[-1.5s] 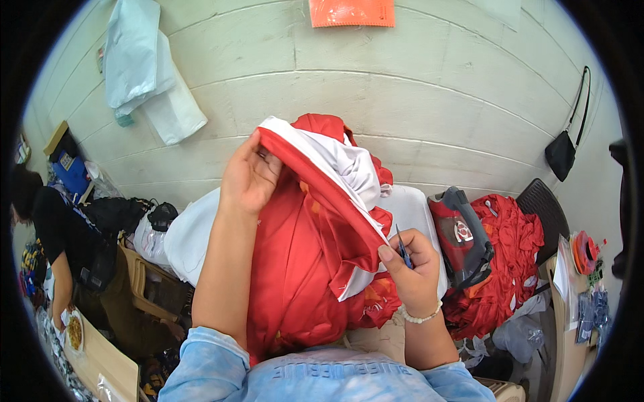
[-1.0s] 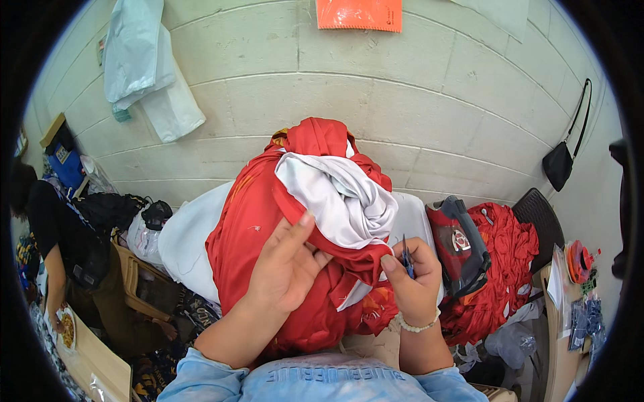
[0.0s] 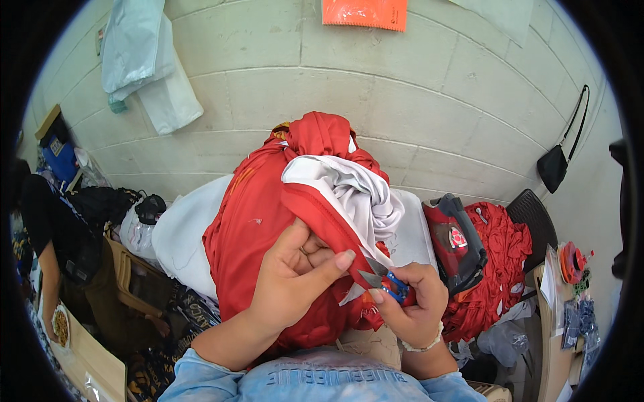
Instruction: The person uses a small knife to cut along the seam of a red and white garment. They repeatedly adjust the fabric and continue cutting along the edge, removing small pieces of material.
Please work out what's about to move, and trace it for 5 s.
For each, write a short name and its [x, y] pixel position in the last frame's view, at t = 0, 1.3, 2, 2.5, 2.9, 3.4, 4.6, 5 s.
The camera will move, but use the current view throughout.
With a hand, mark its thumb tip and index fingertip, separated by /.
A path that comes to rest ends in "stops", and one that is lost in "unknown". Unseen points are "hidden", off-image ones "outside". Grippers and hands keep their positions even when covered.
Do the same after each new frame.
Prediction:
blue thread snips: [386, 282] [388, 269] [395, 280] [394, 275] [391, 273] [393, 268] [395, 270] [389, 270]
red and white garment: [337, 208] [342, 207] [347, 206] stops
left hand: [345, 254]/[333, 203] [352, 260]/[351, 220] [363, 260]/[357, 213] [353, 249]/[342, 199] [355, 256]/[345, 206] [355, 259]/[347, 209] [347, 241]/[335, 188] [348, 248]/[336, 195]
right hand: [368, 294]/[396, 274] [370, 280]/[392, 266] [373, 289]/[388, 275] [379, 287]/[399, 266] [372, 286]/[397, 265] [372, 279]/[396, 263] [379, 284]/[398, 261] [371, 283]/[392, 258]

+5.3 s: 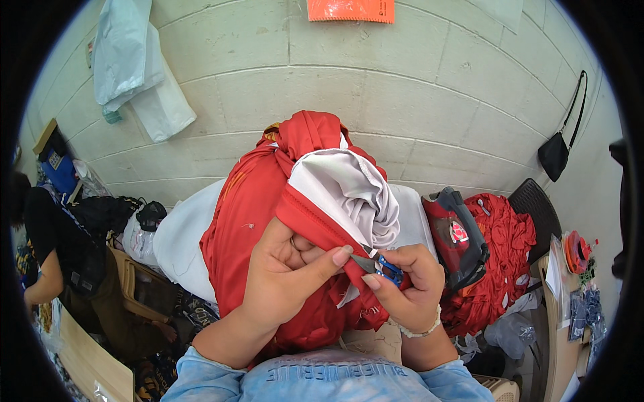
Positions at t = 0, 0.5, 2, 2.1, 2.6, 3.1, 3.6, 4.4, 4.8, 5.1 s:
blue thread snips: [380, 267] [382, 267] [381, 276] [382, 276] [393, 272] [388, 270] [380, 263] stops
red and white garment: [335, 206] [338, 206] [340, 220] [340, 220] [341, 212] [342, 210] [340, 208] stops
left hand: [340, 254]/[326, 200] [344, 260]/[332, 209] [343, 269]/[335, 213] [344, 268]/[336, 213] [340, 251]/[335, 200] [340, 247]/[333, 192] [338, 244]/[332, 194] stops
right hand: [363, 281]/[383, 257] [362, 280]/[384, 259] [363, 290]/[387, 267] [362, 289]/[387, 266] [367, 286]/[385, 267] [375, 285]/[393, 262] [363, 276]/[385, 253] stops

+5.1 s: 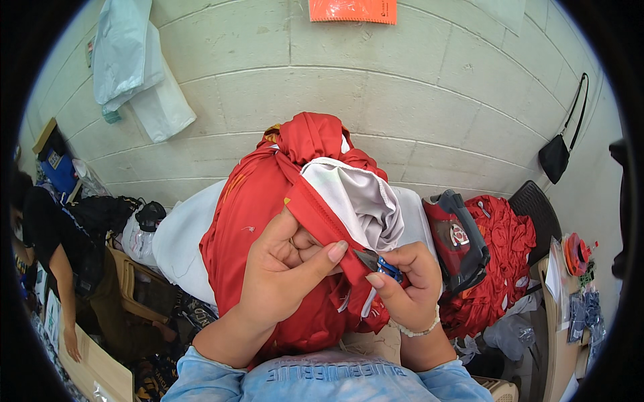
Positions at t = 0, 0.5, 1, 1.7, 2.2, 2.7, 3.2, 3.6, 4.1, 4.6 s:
blue thread snips: [382, 265] [384, 265] [381, 269] [387, 275] [392, 275] [392, 271] [401, 268] [416, 274] [402, 275] [397, 271]
red and white garment: [340, 211] [341, 211] [344, 212] [346, 214] [350, 214] [359, 217] stops
left hand: [337, 250]/[331, 198] [339, 252]/[328, 197] [343, 261]/[335, 203] [345, 256]/[337, 202] [347, 249]/[341, 191] [360, 262]/[358, 212] [366, 263]/[362, 212] [356, 241]/[335, 176] [364, 249]/[344, 180] [365, 251]/[343, 184]
right hand: [365, 280]/[382, 260] [365, 274]/[383, 259] [364, 281]/[386, 261] [367, 288]/[383, 268] [376, 288]/[398, 269] [372, 281]/[399, 260] [383, 280]/[402, 264] [393, 284]/[405, 270] [384, 286]/[407, 265] [377, 281]/[402, 260]

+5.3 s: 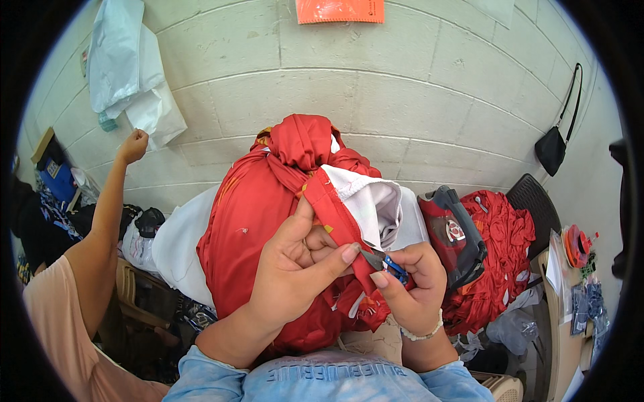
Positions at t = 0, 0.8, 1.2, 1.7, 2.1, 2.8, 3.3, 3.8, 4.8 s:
blue thread snips: [387, 264] [387, 264] [390, 264] [400, 278] [406, 277] [396, 270] stops
left hand: [352, 249]/[327, 181] [351, 253]/[329, 184] [352, 257]/[328, 185] [355, 237]/[328, 178] [358, 238]/[333, 178] [361, 250]/[331, 182] [358, 255]/[329, 183] [363, 255]/[334, 183] [358, 253]/[331, 183]
right hand: [371, 278]/[389, 260] [372, 280]/[388, 260] [374, 277]/[392, 258] [380, 287]/[391, 277] [389, 289]/[410, 267] [378, 282]/[398, 261] [377, 278]/[397, 262] [379, 278]/[397, 267] [375, 280]/[400, 258]

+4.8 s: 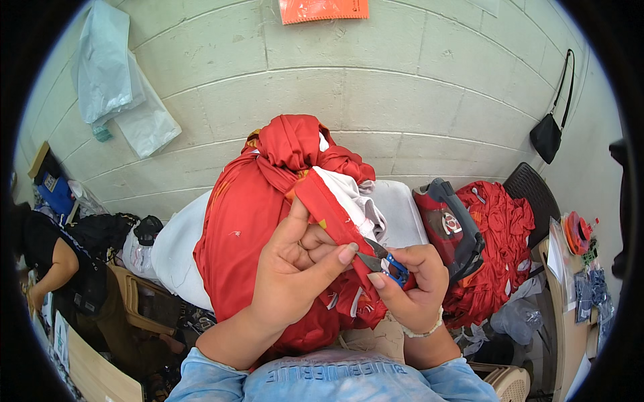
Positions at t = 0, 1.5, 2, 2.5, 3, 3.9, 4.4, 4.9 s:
blue thread snips: [387, 264] [393, 272] [395, 258] [385, 262] [383, 261] [418, 232] [413, 242] [405, 250]
red and white garment: [338, 213] [337, 214] [339, 216] [338, 216] [338, 216] [339, 222] [330, 237] [328, 243]
left hand: [348, 252]/[317, 182] [347, 246]/[318, 184] [343, 245]/[334, 189] [343, 248]/[331, 191] [342, 250]/[330, 189] [325, 242]/[314, 189] [285, 251]/[296, 239] [273, 276]/[284, 270]
right hand: [367, 278]/[392, 255] [362, 286]/[381, 265] [375, 271]/[396, 249] [367, 274]/[390, 249] [363, 277]/[385, 250] [404, 239]/[406, 219] [393, 240]/[385, 237] [375, 250]/[379, 237]

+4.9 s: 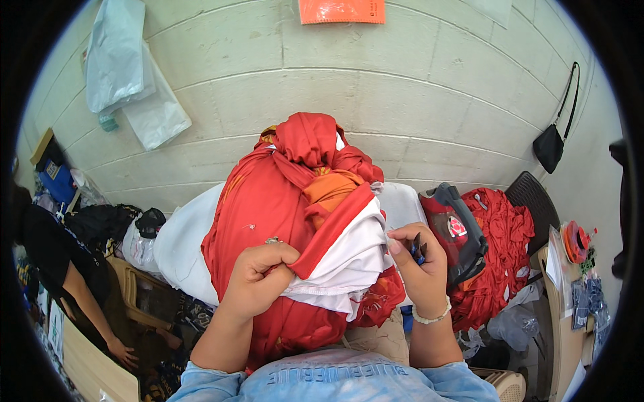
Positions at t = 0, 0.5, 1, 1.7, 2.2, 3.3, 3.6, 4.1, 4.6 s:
blue thread snips: [417, 249] [459, 126] [470, 33] [402, 213] [406, 214] [420, 216] [404, 230] [365, 242] [319, 300]
red and white garment: [340, 241] [355, 235] [353, 138] [369, 169] [359, 128] [339, 155] [319, 151] stops
red garment with orange print: [257, 219] [257, 219] [257, 219] [257, 219] [257, 219] [257, 219] [257, 219] [269, 279] [262, 288]
left hand: [287, 272]/[299, 265] [341, 316]/[358, 264] [292, 211]/[297, 184] [360, 149]/[358, 136] [314, 95]/[303, 85] [326, 134]/[315, 126] [295, 278]/[268, 276] [215, 255]/[218, 264] [281, 334]/[266, 304]
right hand: [388, 248]/[393, 236] [412, 291]/[396, 273] [451, 37]/[453, 31] [390, 210]/[390, 208] [393, 212]/[394, 212] [414, 214]/[415, 211] [387, 226]/[390, 218] [340, 240]/[345, 235] [304, 302]/[292, 281]

